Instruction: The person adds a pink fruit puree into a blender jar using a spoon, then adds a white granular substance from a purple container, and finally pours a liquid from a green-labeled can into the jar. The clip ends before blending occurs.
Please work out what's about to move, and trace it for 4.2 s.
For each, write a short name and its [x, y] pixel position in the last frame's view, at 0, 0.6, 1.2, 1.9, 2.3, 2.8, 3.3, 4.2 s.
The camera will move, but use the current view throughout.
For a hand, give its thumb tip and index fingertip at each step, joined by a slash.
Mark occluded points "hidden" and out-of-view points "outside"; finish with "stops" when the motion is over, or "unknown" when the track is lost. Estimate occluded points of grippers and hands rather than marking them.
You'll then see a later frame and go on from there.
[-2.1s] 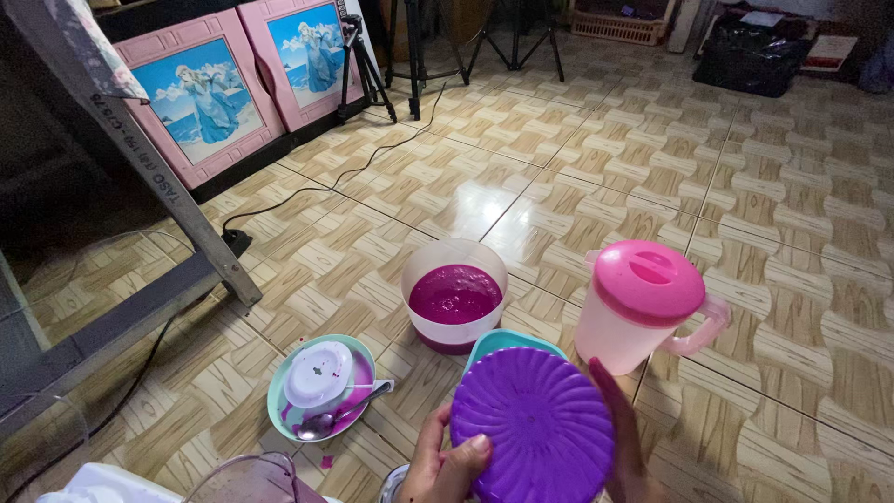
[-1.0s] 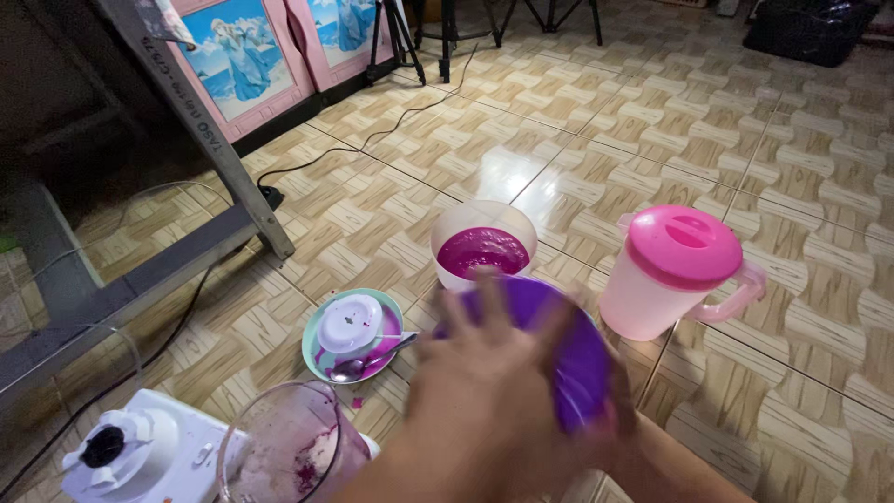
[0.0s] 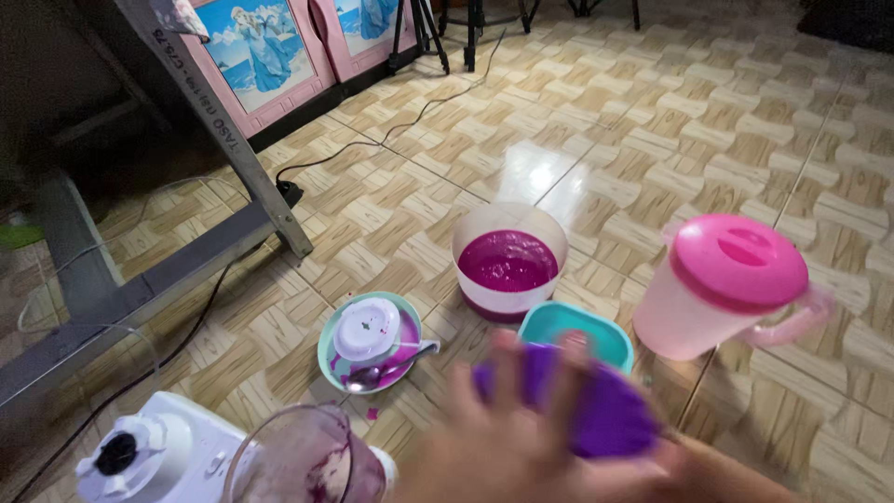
purple container with ribbed lid: [580, 405] [376, 226] [389, 254] stops
green-labeled can: [455, 446] [455, 446] [455, 446] [455, 446] [455, 446] [455, 446] [420, 437] [330, 414]
left hand: [618, 444]/[647, 378] [412, 238]/[396, 189] [437, 235]/[419, 188] [452, 429]/[454, 379] outside/[507, 486] [464, 467]/[449, 409] [460, 475]/[461, 404] [204, 494]/[183, 405]
right hand: [581, 357]/[522, 356] [575, 379]/[550, 376] [548, 366]/[532, 361] [563, 408]/[550, 398] [568, 434]/[559, 419] [565, 353]/[573, 354] [568, 434]/[577, 438] [358, 463]/[274, 378]

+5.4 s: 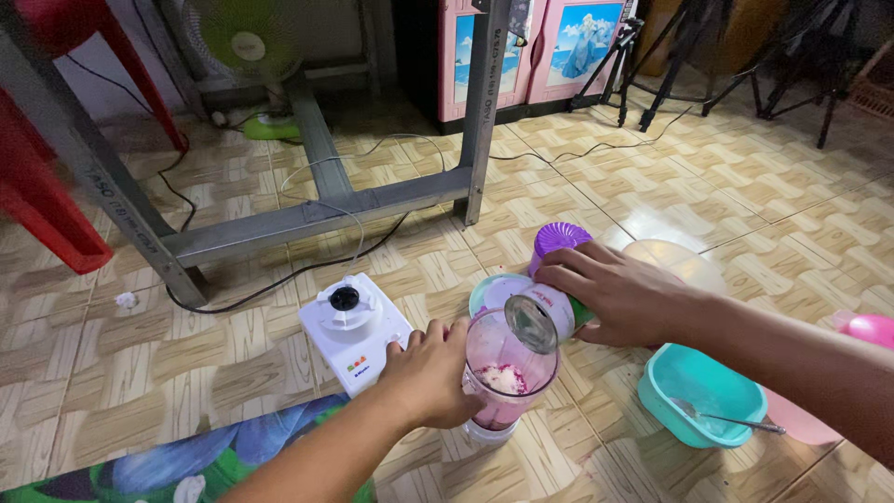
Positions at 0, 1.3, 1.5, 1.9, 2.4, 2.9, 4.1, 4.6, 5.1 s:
green-labeled can: [548, 316] [535, 323] [532, 319] [531, 308] [532, 314] stops
left hand: [480, 412]/[459, 320] [451, 365]/[446, 352] [453, 366]/[446, 353] [439, 378]/[448, 335] [455, 347]/[469, 310] [457, 338]/[470, 321] [450, 336]/[470, 315] [432, 338]/[471, 307] [437, 313]/[450, 291]
right hand: [576, 339]/[531, 276] [558, 350]/[506, 286] [557, 344]/[502, 284] [561, 342]/[503, 282] [556, 344]/[503, 281] [559, 347]/[508, 279] [555, 345]/[517, 275] stops

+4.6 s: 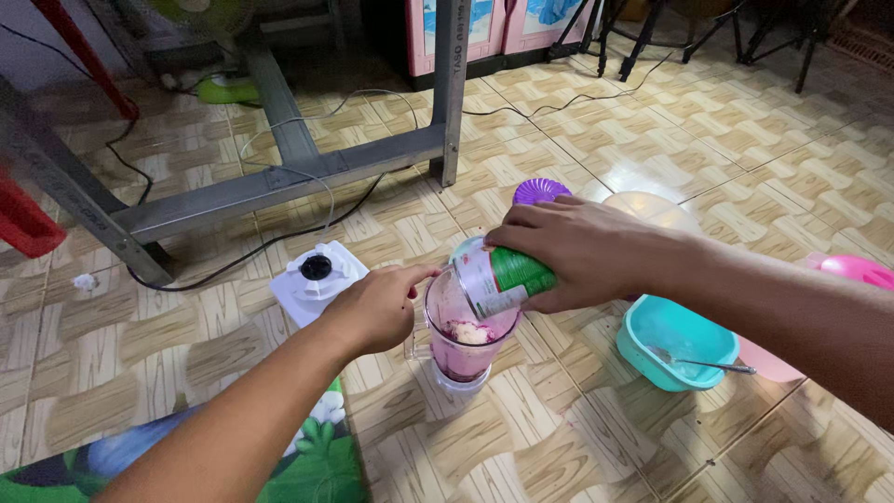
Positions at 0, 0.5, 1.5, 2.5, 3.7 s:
green-labeled can: [501, 277] [498, 272] [484, 268] [492, 271] [507, 265]
left hand: [398, 305]/[438, 271] [404, 279]/[417, 255] [397, 329]/[410, 319] [408, 337]/[423, 320] [407, 336]/[421, 329]

